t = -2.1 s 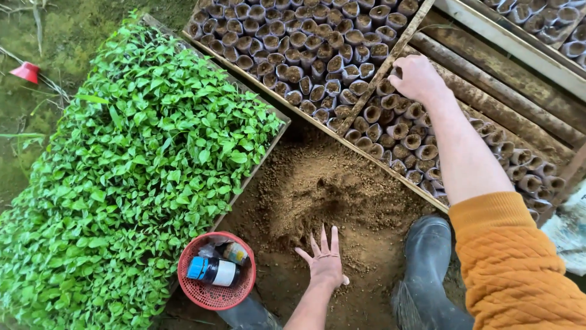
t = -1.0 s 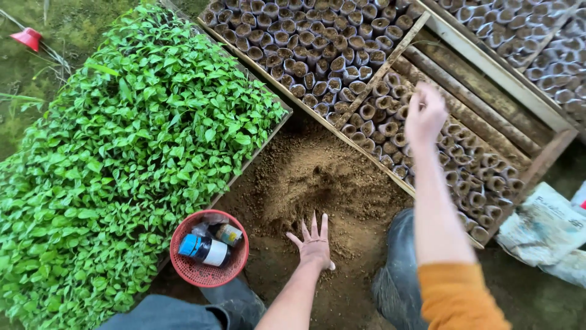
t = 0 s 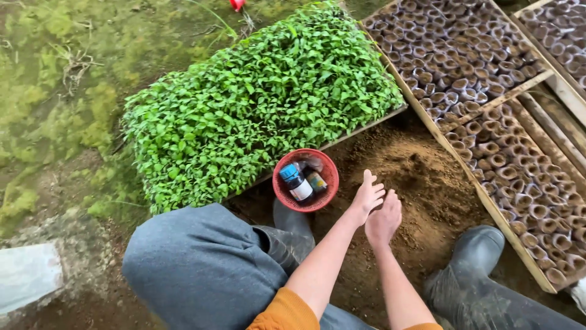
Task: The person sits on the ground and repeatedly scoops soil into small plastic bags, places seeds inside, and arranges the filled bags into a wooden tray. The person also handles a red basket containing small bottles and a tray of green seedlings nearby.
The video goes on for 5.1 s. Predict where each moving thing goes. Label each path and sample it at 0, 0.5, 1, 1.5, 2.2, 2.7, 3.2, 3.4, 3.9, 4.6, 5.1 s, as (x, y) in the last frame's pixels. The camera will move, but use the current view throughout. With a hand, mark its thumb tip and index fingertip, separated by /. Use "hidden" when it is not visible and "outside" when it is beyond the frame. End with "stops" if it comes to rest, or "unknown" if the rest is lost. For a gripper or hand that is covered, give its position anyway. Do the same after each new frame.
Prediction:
small clear plastic seedling bag: hidden hidden hidden (300, 155) (375, 156) (421, 168) (413, 173) (413, 169) (416, 164) (418, 162) (388, 151)
left hand: (365, 168)/(374, 178) (300, 115)/(308, 118) (245, 132)/(256, 135) (281, 157)/(279, 152) (373, 165)/(371, 152) (430, 152)/(426, 146) (411, 169)/(415, 154) (411, 164)/(411, 149) (411, 160)/(409, 145) (416, 156)/(411, 139) (401, 145)/(382, 126)
right hand: (383, 210)/(392, 188) (304, 173)/(304, 165) (296, 163)/(296, 165) (306, 161)/(305, 158) (385, 162)/(382, 161) (427, 171)/(423, 170) (430, 171)/(426, 169) (419, 171)/(418, 169) (421, 167)/(429, 164) (428, 169)/(434, 163) (390, 177)/(407, 167)

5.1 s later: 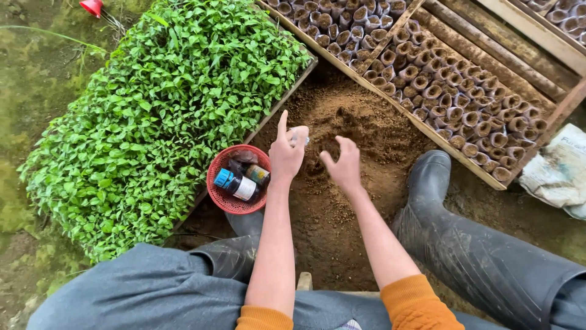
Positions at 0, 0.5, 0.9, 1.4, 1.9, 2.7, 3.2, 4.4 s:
small clear plastic seedling bag: (299, 137) (309, 148) (315, 155) (311, 152) (307, 150) (306, 156) (312, 154) (313, 156)
left hand: (306, 128)/(285, 111) (335, 166)/(328, 168) (341, 176)/(325, 167) (319, 179)/(314, 175) (322, 170)/(320, 166) (313, 172)/(315, 170) (319, 168)/(321, 163) (319, 174)/(320, 170)
right hand: (322, 153)/(335, 137) (339, 152)/(338, 143) (337, 141)/(335, 131) (330, 135)/(336, 144) (330, 136)/(325, 133) (339, 119)/(328, 131) (318, 142)/(315, 156) (341, 161)/(343, 161)

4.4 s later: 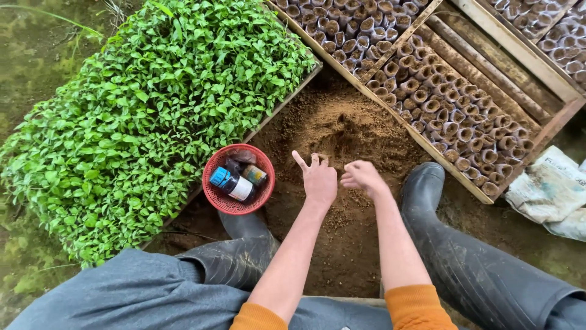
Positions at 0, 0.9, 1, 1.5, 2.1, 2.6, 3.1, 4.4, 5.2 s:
small clear plastic seedling bag: (321, 159) (327, 155) (330, 158) (326, 164) (315, 169) (313, 168) (310, 170) (329, 170) (315, 160)
left hand: (327, 176)/(328, 173) (333, 172)/(333, 169) (336, 173)/(335, 169) (327, 182)/(329, 173) (302, 162)/(320, 163) (297, 153)/(318, 162) (297, 155)/(317, 165) (328, 147)/(333, 166) (312, 147)/(322, 154)
right hand: (347, 165)/(348, 165) (341, 152)/(330, 157) (336, 155)/(330, 156) (331, 170)/(328, 170) (317, 178)/(317, 176) (335, 158)/(335, 152) (335, 159)/(329, 155) (338, 168)/(334, 162) (336, 169)/(337, 147)

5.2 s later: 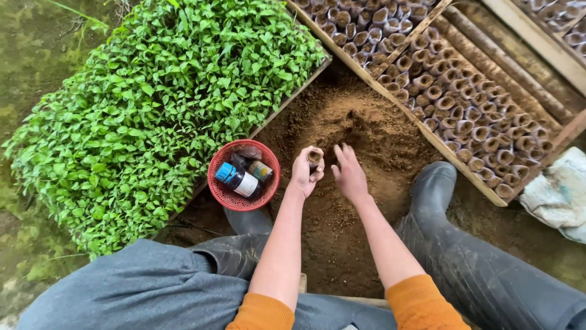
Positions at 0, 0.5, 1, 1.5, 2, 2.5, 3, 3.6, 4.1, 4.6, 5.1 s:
small clear plastic seedling bag: (314, 159) (324, 156) (333, 158) (319, 161) (317, 160) (319, 161) (323, 158) (324, 162) (319, 160) (317, 156) (329, 154)
left hand: (311, 145)/(321, 152) (320, 141)/(329, 150) (332, 143)/(341, 151) (312, 145)/(324, 153) (310, 145)/(322, 153) (313, 145)/(324, 153) (316, 142)/(328, 149) (319, 143)/(329, 155) (315, 144)/(325, 154) (314, 141)/(324, 151) (326, 139)/(335, 148)
right hand: (334, 168)/(336, 145) (334, 151)/(332, 143) (375, 144)/(371, 138) (350, 151)/(352, 158) (345, 153)/(347, 143) (343, 152)/(339, 149) (347, 154)/(340, 143) (341, 163)/(323, 157) (358, 156)/(356, 134) (337, 153)/(333, 149) (348, 148)/(343, 138)

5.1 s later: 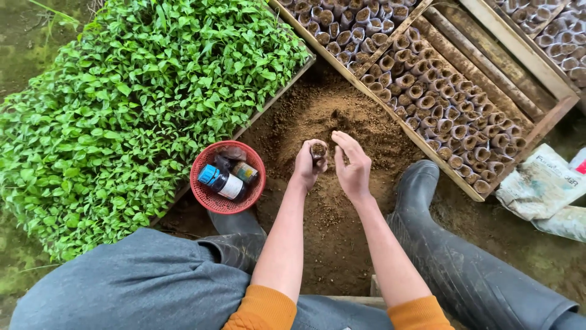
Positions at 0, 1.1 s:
left hand: (314, 138)/(323, 146) (314, 143)/(318, 157)
right hand: (336, 145)/(331, 135) (321, 162)/(320, 160)

